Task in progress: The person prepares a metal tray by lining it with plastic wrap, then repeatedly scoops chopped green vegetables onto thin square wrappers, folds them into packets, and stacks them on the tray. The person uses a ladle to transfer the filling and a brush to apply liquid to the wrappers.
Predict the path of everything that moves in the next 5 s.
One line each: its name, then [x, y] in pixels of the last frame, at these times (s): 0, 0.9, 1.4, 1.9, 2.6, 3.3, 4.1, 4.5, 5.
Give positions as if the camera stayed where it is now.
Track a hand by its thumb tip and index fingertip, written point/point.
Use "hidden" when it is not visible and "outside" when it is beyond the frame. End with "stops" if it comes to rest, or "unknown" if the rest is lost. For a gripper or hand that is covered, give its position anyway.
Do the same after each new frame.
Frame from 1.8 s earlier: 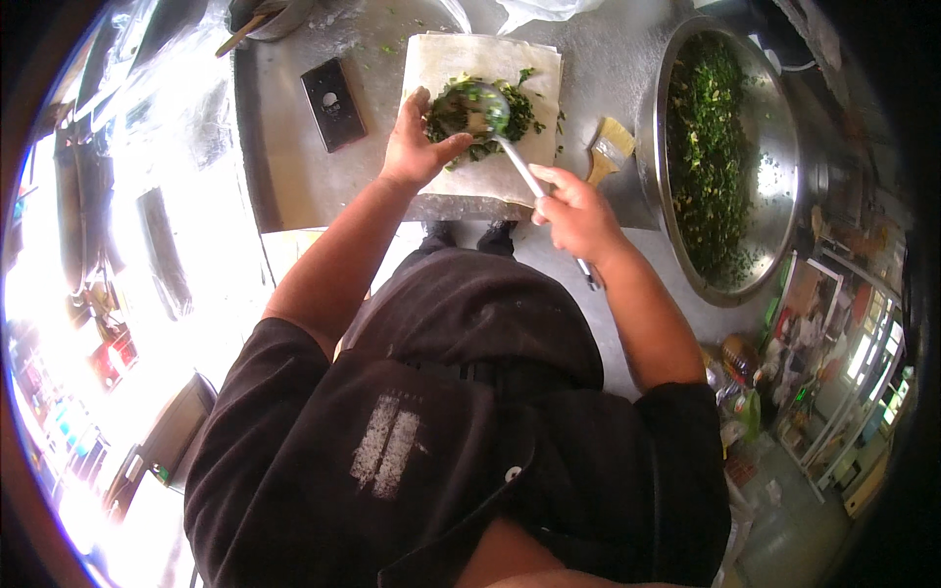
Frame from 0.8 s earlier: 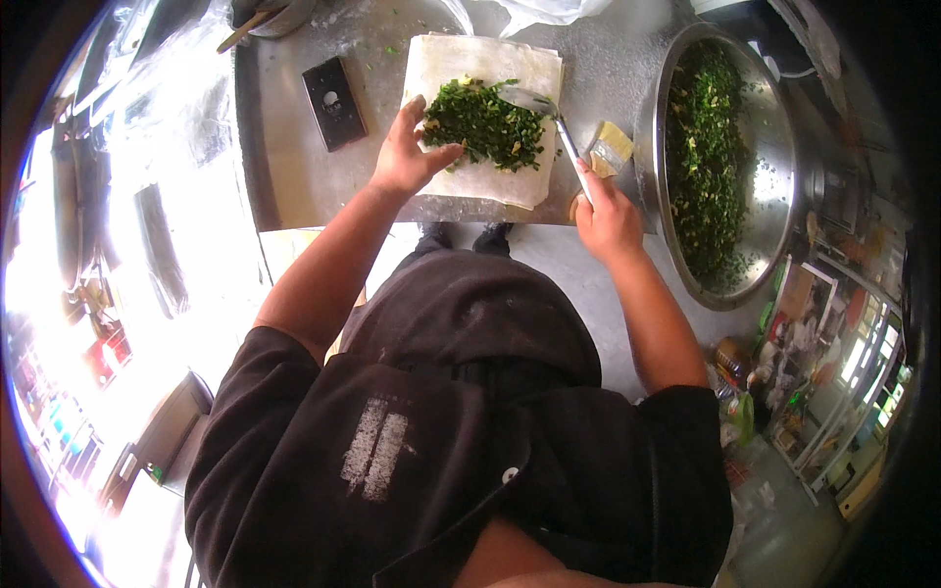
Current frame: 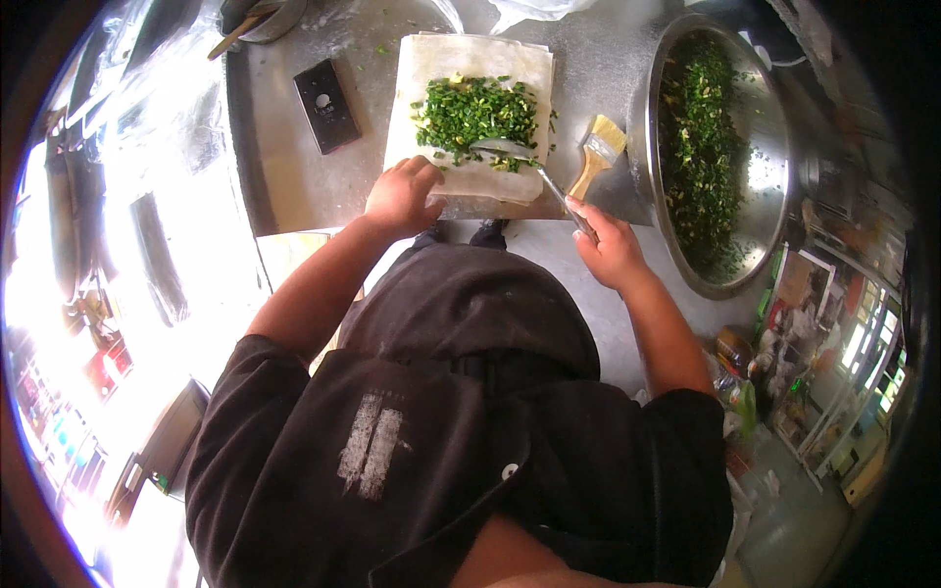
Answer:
long metal ladle: [541, 173] [725, 208] stops
thin square dough wrapper: [472, 116] [476, 109] [480, 97] [480, 99] [479, 92] [487, 101] [482, 116] [475, 118] [457, 124]
left hand: [437, 198]/[436, 179] [435, 156]/[433, 154] [464, 107]/[453, 73] [475, 143]/[470, 91] [476, 92]/[459, 46] [436, 104]/[438, 97] [450, 114]/[435, 94] [436, 120]/[400, 106] [402, 129]/[386, 119]
right hand: [578, 232]/[568, 196] [527, 196]/[534, 173] [529, 96]/[532, 93] [496, 145]/[501, 94] [513, 82]/[520, 52] [535, 127]/[536, 122] [521, 124]/[533, 97] [520, 123]/[531, 118] [508, 119]/[517, 105]

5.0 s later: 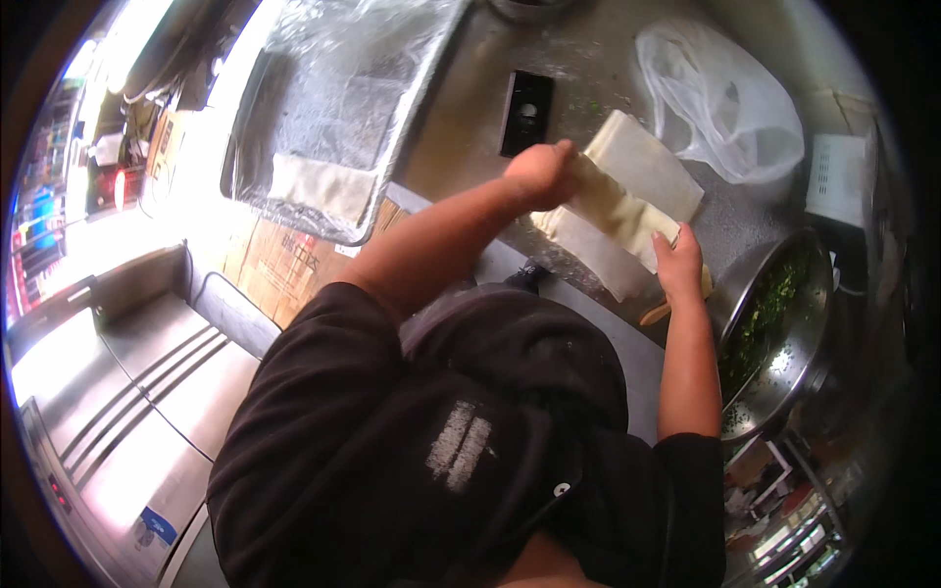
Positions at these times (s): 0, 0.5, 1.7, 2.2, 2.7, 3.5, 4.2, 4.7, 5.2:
wooden pastry brush: [662, 309] [662, 309] [662, 309] [674, 281] [613, 228] [611, 226] [644, 153] [712, 205] [693, 247]
thin square dough wrapper: [619, 210] [339, 137] hidden hidden [338, 134] [338, 134] [338, 134] [338, 134] hidden
thin square dough wrapper: [640, 173] [640, 173] [630, 201] stops
left hand: [571, 181]/[561, 163] [310, 131]/[307, 120] [571, 214]/[565, 210] [551, 240]/[556, 230] [551, 240]/[554, 232] [551, 239]/[552, 231] [545, 240]/[549, 233] [545, 238]/[549, 231] [548, 235]/[547, 226]
right hand: [650, 230]/[659, 222] [395, 146]/[406, 135] [619, 266]/[623, 263] [643, 303]/[665, 292] [620, 249]/[625, 235] [644, 232]/[645, 223] [675, 153]/[673, 158] [713, 196]/[713, 199] [691, 251]/[692, 248]

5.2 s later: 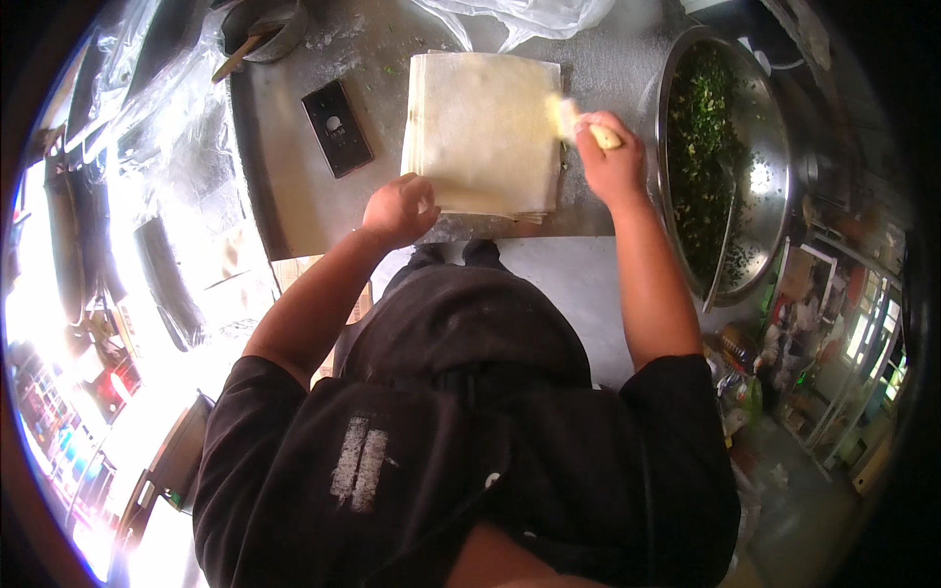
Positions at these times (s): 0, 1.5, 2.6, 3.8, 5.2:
long metal ladle: [729, 228] [729, 228] [737, 212] [751, 206] [533, 175]
wooden pastry brush: [579, 125] [607, 167] stops
left hand: [432, 210]/[425, 203] [430, 65]/[418, 66] [423, 183]/[417, 179] [399, 172]/[387, 181] [491, 167]/[446, 98]
right hand: [571, 133]/[573, 128] [545, 89]/[552, 84] [720, 253]/[734, 237] [760, 237]/[753, 219] [574, 223]/[562, 195]

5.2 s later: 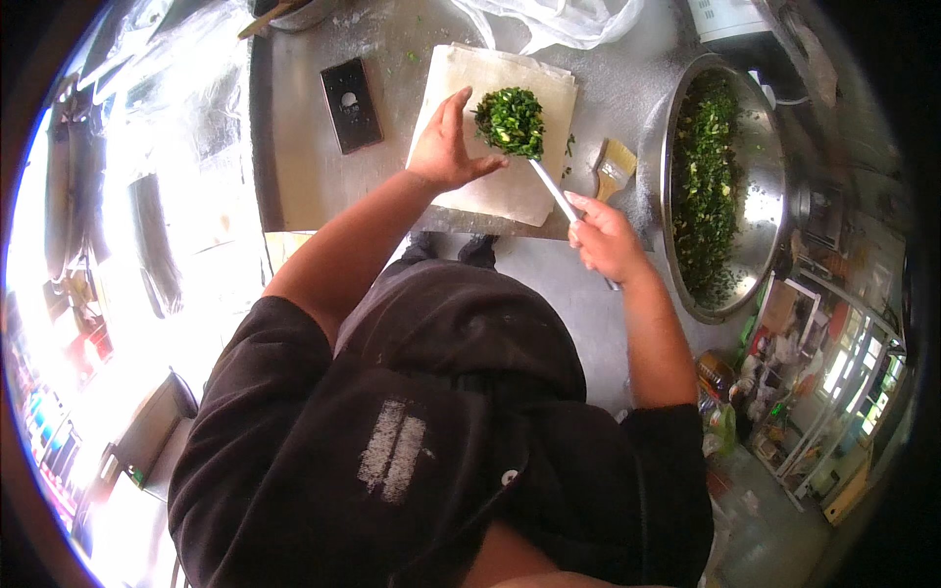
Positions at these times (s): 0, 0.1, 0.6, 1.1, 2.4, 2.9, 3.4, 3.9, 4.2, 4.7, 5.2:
long metal ladle: [541, 173] [537, 176] [551, 160] [567, 169] [544, 133] [517, 186] [706, 203] [745, 214] [739, 206] [704, 210] [574, 182]
left hand: [499, 163]/[464, 90] [506, 157]/[467, 85] [505, 152]/[472, 91] [496, 155]/[467, 93] [484, 161]/[443, 104] [460, 190]/[433, 128] [464, 201]/[460, 187] [457, 215]/[457, 189] [455, 212]/[453, 191] [468, 209]/[466, 189] [460, 204]/[462, 193]
right hand: [575, 225]/[565, 198] [559, 223]/[554, 195] [570, 222]/[568, 186] [579, 243]/[583, 208] [576, 210]/[570, 169] [561, 253]/[550, 221] [684, 269]/[702, 241] [732, 226]/[733, 219] [739, 220]/[735, 207] [717, 274]/[712, 240] [584, 244]/[587, 209]

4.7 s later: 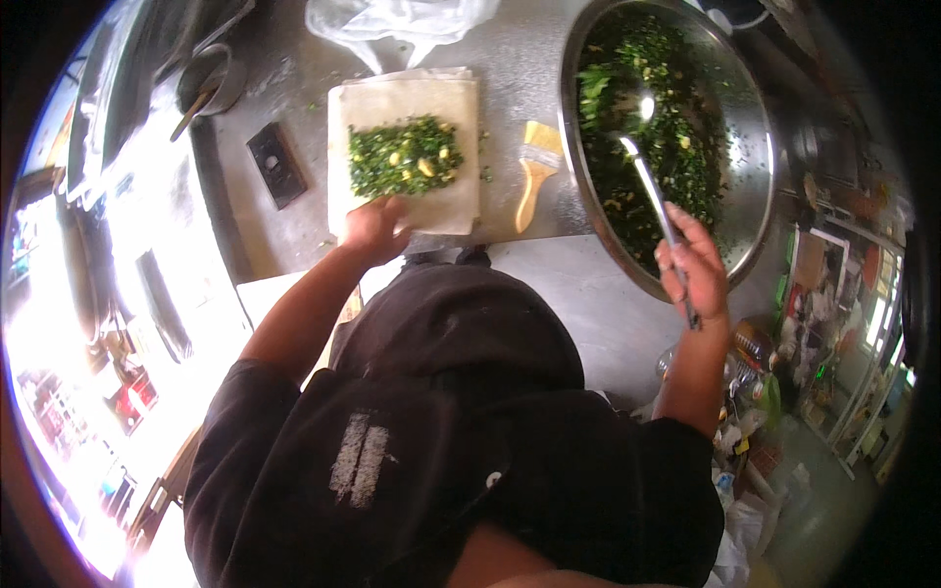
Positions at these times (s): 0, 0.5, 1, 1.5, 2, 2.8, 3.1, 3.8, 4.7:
long metal ladle: [644, 173] [472, 186] [443, 208] [575, 202] [675, 207] stops
thin square dough wrapper: [404, 154] [404, 154] [404, 154] [404, 154] [404, 154] [401, 145] [404, 136] [406, 137] [409, 130]
left hand: [406, 230]/[401, 211] [396, 226]/[396, 216] [390, 222]/[397, 210] [391, 212]/[409, 200] [392, 213]/[392, 204] [364, 185]/[360, 181] [361, 132]/[355, 130] [401, 183]/[393, 138] [377, 107]/[377, 83]
right hand: [676, 247]/[666, 206] [508, 244]/[503, 206] [485, 245]/[479, 215] [694, 251]/[716, 222] [491, 231]/[487, 209] [462, 182]/[467, 172] [462, 121]/[469, 121] [422, 181]/[426, 128] [460, 96]/[458, 78]

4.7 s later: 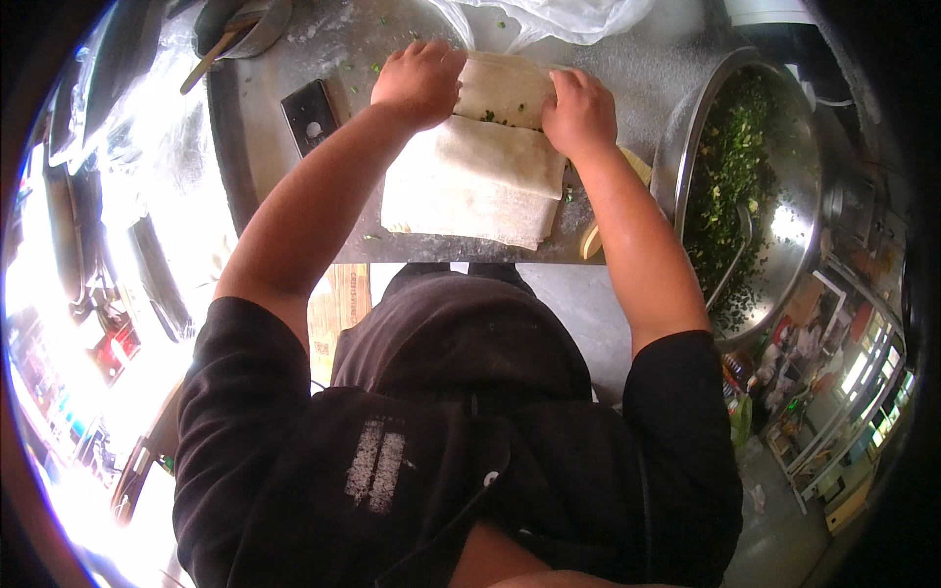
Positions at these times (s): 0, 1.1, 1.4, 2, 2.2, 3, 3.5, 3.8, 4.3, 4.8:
wooden pastry brush: [623, 188] [623, 188] [623, 188] [623, 188] [623, 188] [623, 188] [623, 188] [617, 190] [603, 212] [438, 229]
thin square dough wrapper: [491, 122] [489, 161] [487, 155] [491, 152] [480, 154] [197, 215] [189, 220] stops
left hand: [455, 85]/[458, 55] [490, 188]/[502, 121] [445, 143]/[431, 113] [443, 133]/[423, 118] [441, 143]/[424, 129] [181, 213]/[177, 211] [365, 236]/[362, 215] [425, 226]/[422, 211] [415, 214]/[418, 209] [417, 234]/[422, 218]
right hand: [552, 95]/[553, 74] [506, 166]/[522, 130] [532, 163]/[554, 132] [548, 157]/[560, 139] [555, 160]/[567, 144] [236, 204]/[241, 180] [558, 215]/[582, 192] [585, 228]/[615, 210] [592, 257]/[584, 233] [447, 227]/[461, 214]

